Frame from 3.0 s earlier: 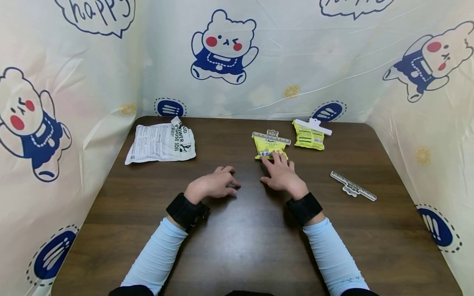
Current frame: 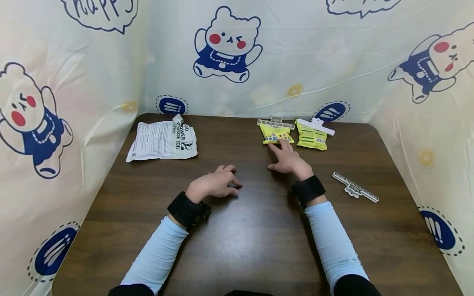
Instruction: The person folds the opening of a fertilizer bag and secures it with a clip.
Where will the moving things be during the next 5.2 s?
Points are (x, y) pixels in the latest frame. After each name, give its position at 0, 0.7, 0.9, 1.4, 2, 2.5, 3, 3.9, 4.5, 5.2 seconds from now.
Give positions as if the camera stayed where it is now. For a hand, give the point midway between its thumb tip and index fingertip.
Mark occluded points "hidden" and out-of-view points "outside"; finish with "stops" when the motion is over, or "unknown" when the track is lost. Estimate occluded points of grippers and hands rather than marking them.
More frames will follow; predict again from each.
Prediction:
black and white fertilizer bag: (163, 141) (163, 141) (163, 141) (163, 141) (165, 142) (181, 150) (185, 152) (196, 153) (215, 157) (229, 161)
left hand: (234, 189) (233, 187) (228, 176) (198, 157) (198, 163) (213, 181) (208, 165) (218, 173) (231, 185) (238, 195)
right hand: (262, 156) (266, 170) (266, 168) (265, 168) (265, 168) (264, 168) (264, 168) (264, 168) (254, 164) (257, 163)

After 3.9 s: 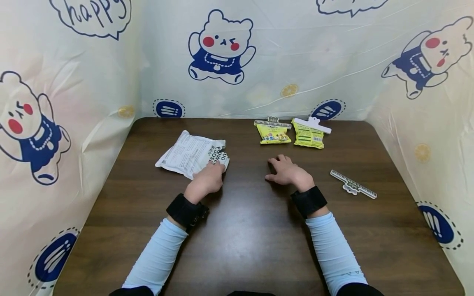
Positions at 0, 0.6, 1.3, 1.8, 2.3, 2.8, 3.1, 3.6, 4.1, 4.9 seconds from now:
black and white fertilizer bag: (193, 155) (212, 158) (225, 162) (235, 168) (235, 166) (236, 161) (240, 158) stops
left hand: (215, 174) (229, 186) (236, 195) (238, 203) (230, 197) (218, 175) (216, 155) (215, 151) (215, 148) (215, 144)
right hand: (261, 168) (251, 164) (254, 163) (257, 172) (259, 170) (256, 162) (259, 152) stops

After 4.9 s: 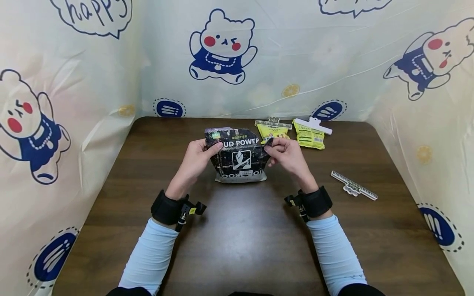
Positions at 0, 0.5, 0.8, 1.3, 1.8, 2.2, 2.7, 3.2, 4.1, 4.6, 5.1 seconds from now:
black and white fertilizer bag: (239, 158) (241, 158) (242, 161) (241, 164) stops
left hand: (216, 144) (220, 138) (231, 155) (230, 156) (229, 157) (228, 155) (227, 158) (220, 157) (214, 156) (216, 157) (232, 159)

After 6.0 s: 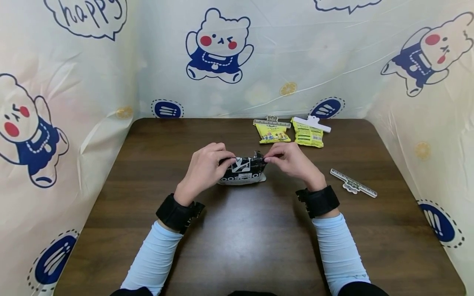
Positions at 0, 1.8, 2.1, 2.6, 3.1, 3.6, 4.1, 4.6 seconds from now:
left hand: (228, 160) (229, 159) (229, 160) (224, 162) (225, 162) (220, 162) (215, 162) (201, 161)

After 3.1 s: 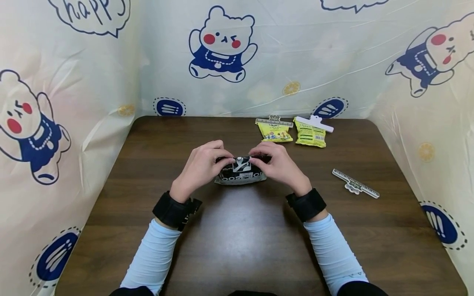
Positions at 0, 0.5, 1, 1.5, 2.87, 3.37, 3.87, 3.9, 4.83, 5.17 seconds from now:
left hand: (227, 161) (222, 161) (218, 161) (203, 160) (209, 149) (215, 155) (213, 155) (213, 156) (228, 158) (227, 159)
right hand: (242, 159) (241, 160) (241, 160) (242, 160) (246, 157) (245, 158) (245, 159) (244, 159) (253, 160) (257, 161)

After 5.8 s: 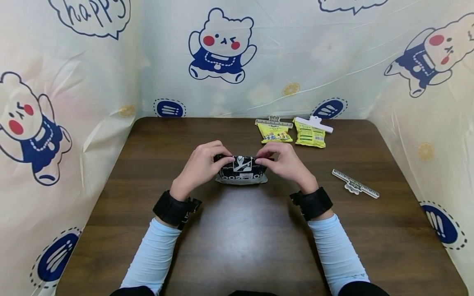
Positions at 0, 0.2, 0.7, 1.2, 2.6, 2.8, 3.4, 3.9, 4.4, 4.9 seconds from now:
long clear bag clip: (355, 184) (355, 184) (355, 184) (355, 184) (355, 184) (355, 184) (353, 184) (351, 183) (325, 179) (310, 173)
left hand: (227, 160) (223, 159) (214, 159) (216, 158) (229, 159) stops

